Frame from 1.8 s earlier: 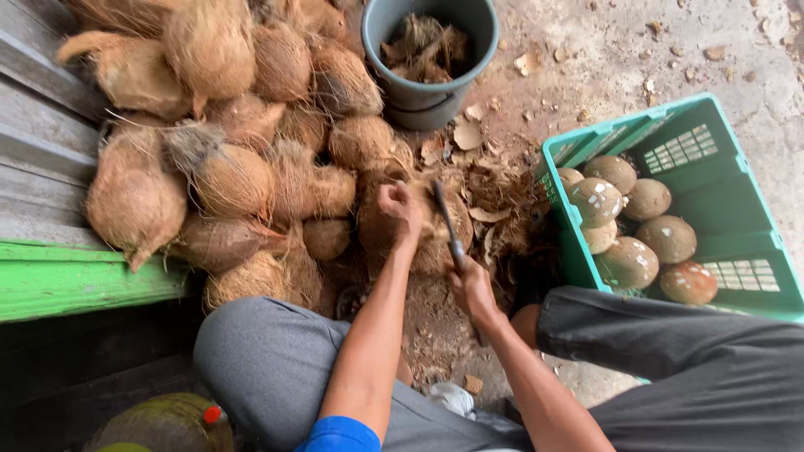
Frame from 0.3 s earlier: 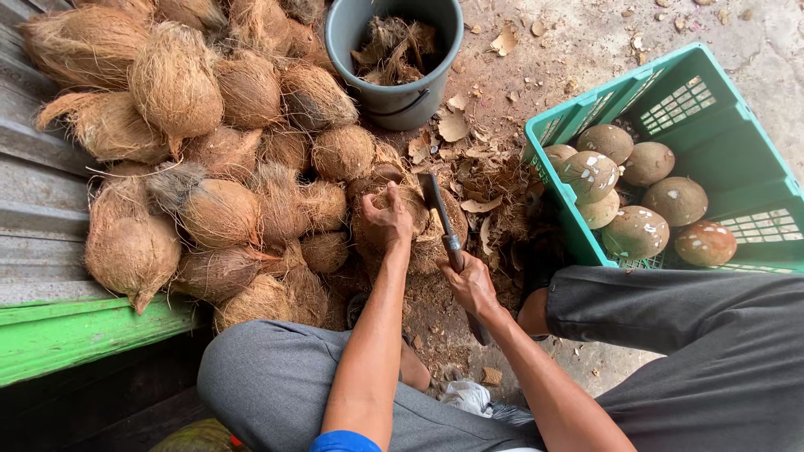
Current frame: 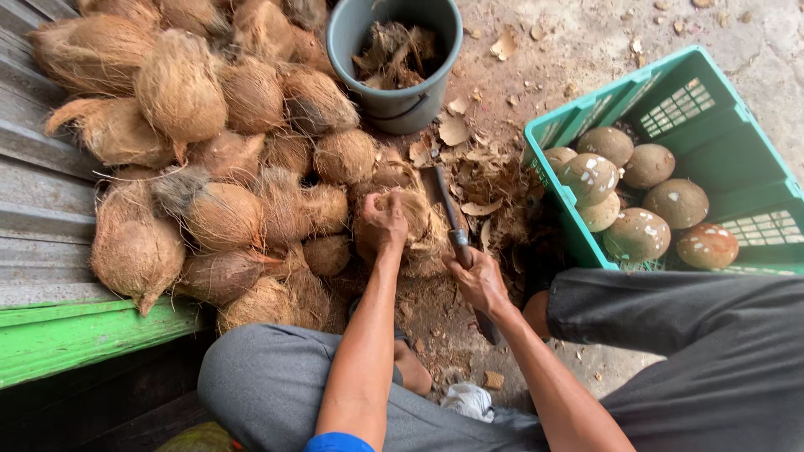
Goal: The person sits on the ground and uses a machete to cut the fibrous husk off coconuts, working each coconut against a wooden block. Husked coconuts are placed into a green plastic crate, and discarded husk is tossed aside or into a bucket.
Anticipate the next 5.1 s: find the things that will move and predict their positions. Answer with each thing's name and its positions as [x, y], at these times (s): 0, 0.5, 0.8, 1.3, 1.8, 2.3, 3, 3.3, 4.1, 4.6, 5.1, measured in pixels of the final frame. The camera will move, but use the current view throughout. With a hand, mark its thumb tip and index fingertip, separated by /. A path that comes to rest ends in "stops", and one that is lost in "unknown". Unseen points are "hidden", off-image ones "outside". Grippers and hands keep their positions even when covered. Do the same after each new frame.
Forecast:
machete with wooden handle: [459, 241] [470, 235] [450, 257] [449, 246] [445, 241] [452, 239] [455, 241] [450, 257] [472, 191] [471, 178] [460, 242]
partly husked coconut: [402, 216] [401, 218] [394, 220] [389, 223] [390, 224] [390, 234] [401, 228] stops
left hand: [394, 186]/[384, 195] [392, 189]/[382, 198] [385, 192]/[377, 201] [381, 197]/[372, 205] [383, 198]/[374, 207] [365, 210]/[366, 210] [369, 210]/[376, 223] [372, 210]/[377, 222] [376, 212]/[379, 226] [376, 210]/[380, 224] [375, 206]/[370, 207]
right hand: [449, 257]/[463, 272] [457, 253]/[463, 265] [438, 267]/[443, 275] [438, 258]/[450, 269] [441, 261]/[461, 271] [441, 254]/[458, 264] [450, 260]/[455, 269] [445, 260]/[447, 276] [456, 237]/[469, 259] [448, 226]/[465, 247] [446, 256]/[453, 258]

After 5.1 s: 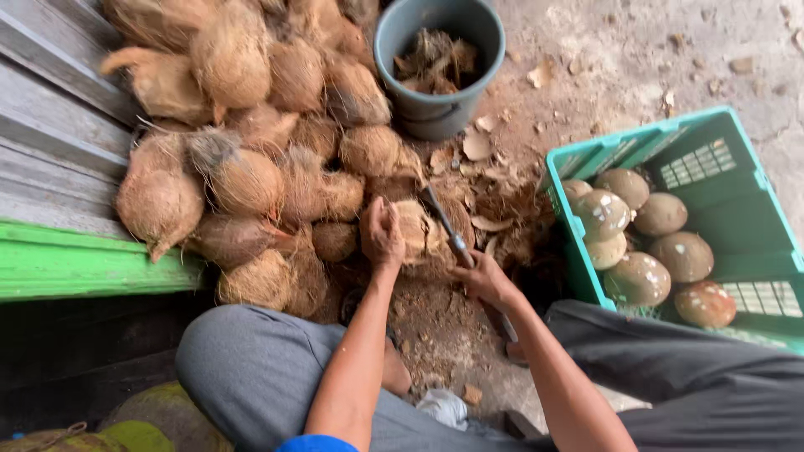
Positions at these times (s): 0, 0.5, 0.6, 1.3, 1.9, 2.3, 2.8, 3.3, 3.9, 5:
machete with wooden handle: [462, 254] [456, 261] [458, 259] [486, 233] [464, 261] [466, 256] [470, 245] [477, 233] [490, 223] [457, 266]
left hand: [387, 203]/[381, 203] [388, 197]/[388, 202] [390, 199]/[392, 201] [383, 206]/[389, 216] [408, 200]/[392, 196] [397, 197]/[397, 210] [398, 199]/[383, 202] [386, 196]/[388, 213] [388, 203]/[387, 218] [383, 203]/[383, 219]
right hand: [446, 265]/[453, 268] [445, 259]/[453, 278] [444, 266]/[456, 285] [464, 265]/[466, 279] [451, 274]/[466, 280] [459, 256]/[458, 272] [451, 261]/[454, 269] [464, 262]/[465, 270] [468, 255]/[473, 272] [445, 280]/[454, 290]

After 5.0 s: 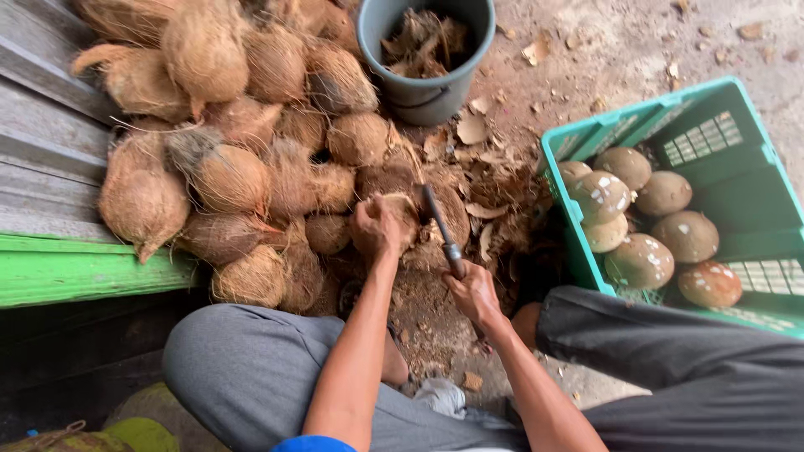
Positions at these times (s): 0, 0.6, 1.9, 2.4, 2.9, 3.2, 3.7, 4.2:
machete with wooden handle: [454, 255] [464, 231] [467, 224] stops
partly husked coconut: [393, 221] [388, 219] [389, 231] [393, 231] [382, 233] [376, 232] [374, 227] [382, 220]
large strip of coconut husk: hidden hidden [416, 229] [414, 237] [397, 238] [395, 240] [388, 225] [428, 217]
left hand: [378, 193]/[379, 209] [374, 193]/[376, 207] [391, 213]/[374, 197] [404, 210]/[379, 199] [377, 213]/[366, 205] [373, 211]/[364, 202] [375, 192]/[360, 204] [389, 192]/[352, 186]
right hand: [443, 269]/[453, 279] [451, 257]/[458, 271] [409, 240]/[426, 229] [419, 239]/[426, 234] [406, 256]/[418, 222] [393, 264]/[403, 248] [419, 233]/[430, 218] [476, 247]/[482, 233]

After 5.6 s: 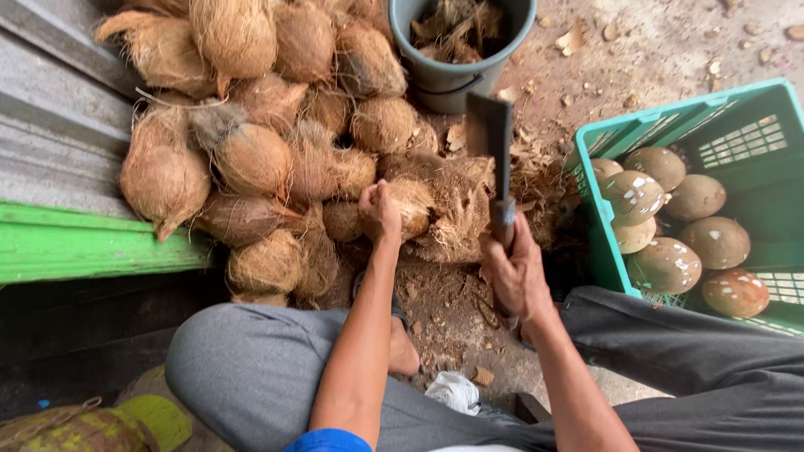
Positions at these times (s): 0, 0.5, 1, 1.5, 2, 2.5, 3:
machete with wooden handle: [500, 201] [491, 215] [456, 241] [452, 254] [475, 248] [467, 250] [455, 242]
left hand: [379, 180]/[386, 191] [378, 181]/[384, 195] [382, 183]/[386, 191] [380, 186]/[384, 191] [413, 171]/[402, 180] [400, 173]/[386, 182] [377, 186]/[376, 196]
right hand: [489, 244]/[493, 242] [469, 249]/[473, 253] [456, 249]/[446, 255] [438, 264]/[450, 279] [459, 260]/[475, 275] [452, 259]/[466, 277] [448, 258]/[461, 275]

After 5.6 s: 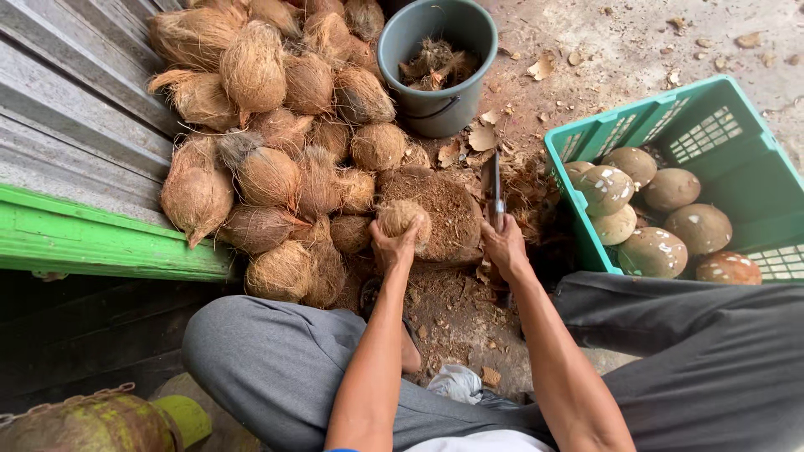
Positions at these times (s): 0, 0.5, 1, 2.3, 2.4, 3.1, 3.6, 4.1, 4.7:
machete with wooden handle: [498, 211] [480, 232] [493, 229] [478, 243] [467, 255] [467, 250] [461, 253] [471, 256] [482, 256]
partly husked coconut: [403, 223] [427, 217] [424, 221] [425, 222] [423, 219] [427, 220] [424, 223] [428, 223] [424, 229]
left hand: [416, 224]/[383, 218] [451, 227]/[411, 176] [403, 183]/[407, 213] [406, 191]/[413, 214] [405, 191]/[411, 215] [420, 192]/[411, 213] [410, 192]/[414, 215] [418, 192]/[421, 211] [417, 199]/[416, 217]
right hand: [481, 220]/[489, 223] [470, 244]/[474, 242] [476, 252]/[479, 265] [463, 259]/[459, 255] [453, 269]/[464, 282] [454, 265]/[456, 277] [458, 265]/[463, 274] [466, 270]/[464, 275] [474, 269]/[489, 279]

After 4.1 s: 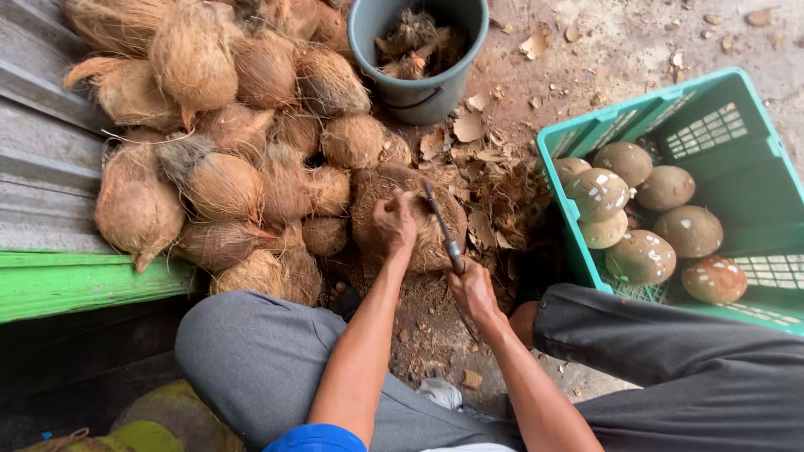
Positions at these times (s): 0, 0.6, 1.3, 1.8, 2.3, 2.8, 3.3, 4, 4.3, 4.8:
machete with wooden handle: [455, 254] [466, 252] [462, 249] [469, 231] [452, 248] [459, 253] [463, 253] [459, 257] [465, 247] [454, 245]
right hand: [450, 269]/[447, 273] [458, 265]/[473, 276] [445, 263]/[457, 281] [453, 261]/[449, 266] [444, 270]/[448, 279] [452, 261]/[467, 273] [452, 272]/[471, 282] [447, 269]/[449, 276] stops

